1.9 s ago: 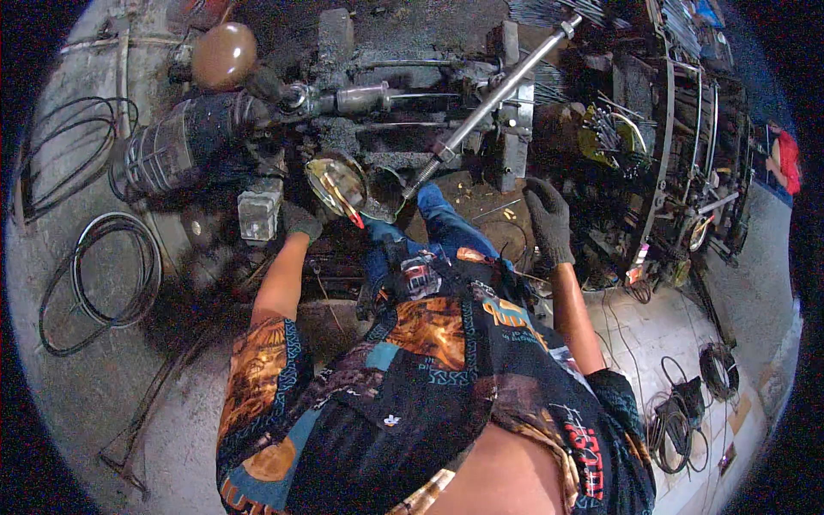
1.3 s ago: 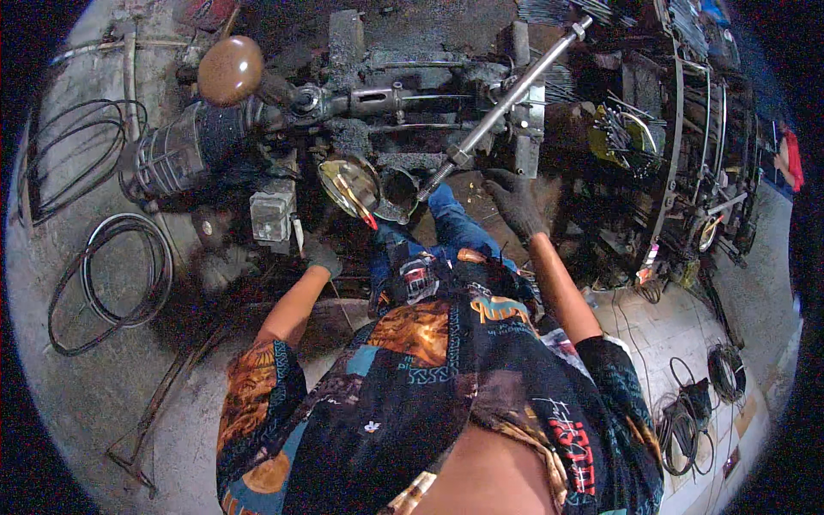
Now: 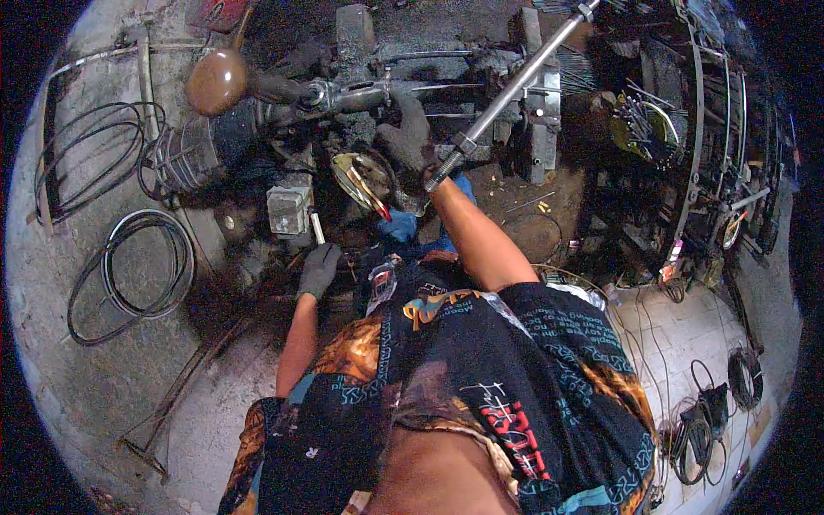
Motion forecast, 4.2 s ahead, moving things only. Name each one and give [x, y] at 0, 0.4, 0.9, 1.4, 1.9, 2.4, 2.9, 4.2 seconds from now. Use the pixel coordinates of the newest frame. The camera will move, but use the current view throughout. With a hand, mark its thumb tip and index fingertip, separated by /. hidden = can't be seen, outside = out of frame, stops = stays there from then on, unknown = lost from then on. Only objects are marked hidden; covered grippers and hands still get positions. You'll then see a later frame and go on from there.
long steel vise handle bar: [512, 90] [512, 90] [515, 75] [488, 55] [487, 40] [499, 52] [498, 55] [491, 86]
machine lever with round brown knob: [218, 81] [218, 81] [218, 81] [218, 81] [218, 81] [204, 95] [204, 95] [189, 101]
thin metal rod: [438, 86] [438, 86] [438, 86] [438, 86] [438, 86] [438, 86] [438, 86] [565, 93]
left hand: [337, 256]/[335, 250] [337, 247]/[334, 246] [346, 232]/[340, 229] [302, 184]/[298, 176] [214, 72]/[169, 53] [231, 53]/[220, 30] [231, 51]/[222, 33] [203, 69]/[195, 53]
right hand: [374, 130]/[387, 87] [395, 142]/[405, 116] [476, 108]/[440, 137] [555, 117]/[555, 143] outside [442, 148]/[441, 116] [474, 50]/[495, 41] [563, 84]/[561, 74]

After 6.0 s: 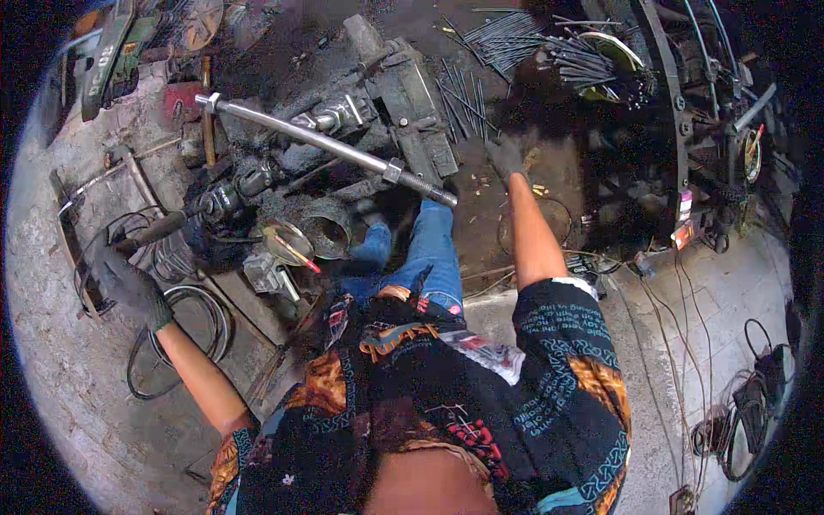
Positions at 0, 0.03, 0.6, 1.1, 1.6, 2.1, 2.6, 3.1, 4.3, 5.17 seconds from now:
long steel vise handle bar: [327, 144] [327, 144] [327, 144] [327, 144] [339, 141] [291, 178] [299, 159] [315, 143] [315, 143] [329, 119]
machine lever with round brown knob: [113, 257] [114, 261] [122, 244] [115, 237] [122, 257] [122, 257] [122, 257] [122, 257] [122, 257] [139, 223]
thin metal rod: hidden hidden hidden hidden hidden hidden [538, 45] [406, 111] [363, 111] [278, 170]
left hand: [108, 253]/[105, 237] [109, 253]/[104, 238] [116, 234]/[113, 216] [118, 223]/[104, 211] [302, 121]/[275, 89] [287, 137]/[259, 118] [304, 128]/[268, 100] [339, 193]/[277, 171] [299, 262]/[265, 255] [138, 214]/[127, 193]
right hand: [484, 142]/[491, 141] [483, 143]/[489, 144] [497, 202]/[496, 209] [538, 120]/[532, 119] [556, 65]/[553, 68] [548, 48]/[555, 45] [524, 96]/[510, 102] [479, 124]/[487, 120] [397, 103]/[398, 91] [360, 213]/[382, 191]

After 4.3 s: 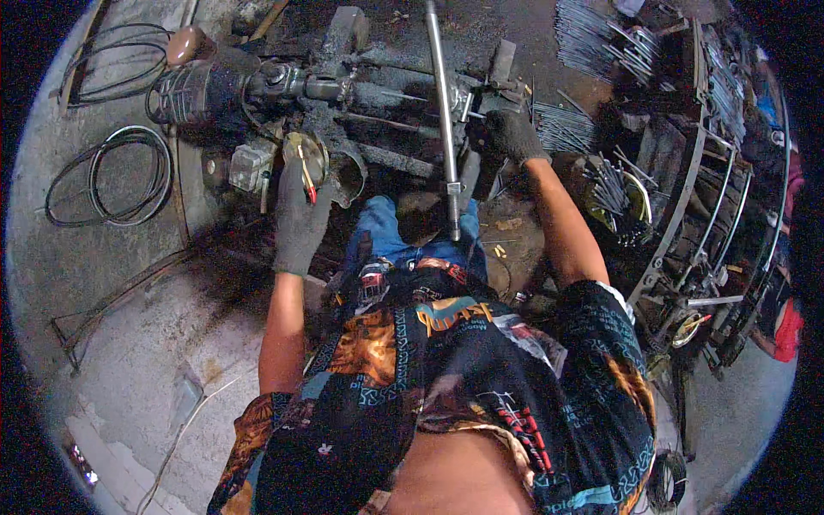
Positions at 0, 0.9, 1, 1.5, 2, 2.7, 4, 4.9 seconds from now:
long steel vise handle bar: [444, 113] [479, 108] [460, 104] [502, 112] [490, 118] [533, 106] [493, 124] [497, 123]
machine lever with round brown knob: [184, 46] [239, 30] [250, 33] [239, 37] [256, 29] [251, 36] [223, 36] [226, 44]
small brush with red-tipped handle: [306, 174] [306, 174] [306, 174] [306, 174] [306, 174] [306, 174] [306, 174] [347, 181]
thin metal rod: [466, 112] [379, 108] stops
left hand: [325, 187]/[298, 158] [264, 20]/outside [269, 29]/[283, 7] [266, 2]/outside outside [276, 1]/outside outside outside
right hand: [485, 124]/[490, 116] [420, 186]/[442, 181] [380, 147]/[407, 123] [499, 101]/[506, 84] [440, 118]/[429, 127] [529, 112]/[542, 111] [417, 121]/[413, 144] [341, 196]/[355, 191]

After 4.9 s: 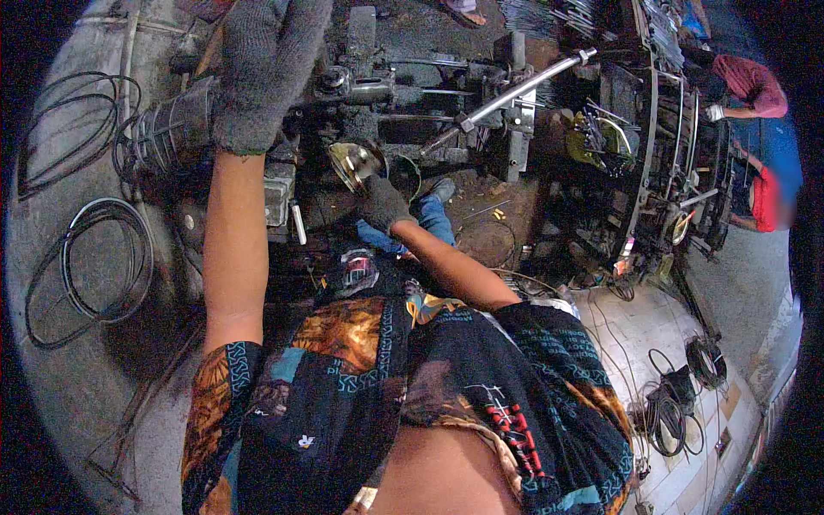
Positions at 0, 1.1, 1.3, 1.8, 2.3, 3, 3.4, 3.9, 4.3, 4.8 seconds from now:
machine lever with round brown knob: [273, 39] [257, 48] [265, 41] [266, 34] stops
small brush with red-tipped handle: [369, 178] [428, 123] [436, 108] [444, 104] [447, 104] [449, 125] [449, 106] [447, 113] [452, 101] [429, 107]
right hand: [356, 196]/[365, 189] [426, 143]/[431, 140] [427, 134]/[433, 129] [426, 133]/[435, 126] [433, 135]/[438, 137] [441, 142]/[444, 130] [434, 134]/[437, 130] [433, 128]/[438, 126] [434, 132]/[437, 130] [416, 125]/[419, 126]

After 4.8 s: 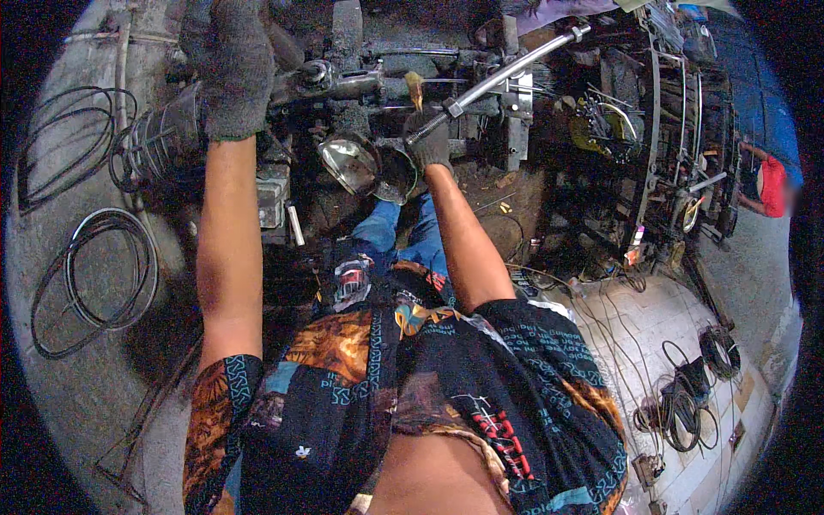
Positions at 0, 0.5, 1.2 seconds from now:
small brush with red-tipped handle: [417, 97] [444, 102] [443, 100]
right hand: [409, 118]/[413, 119] [434, 125]/[437, 121] [431, 128]/[439, 116]

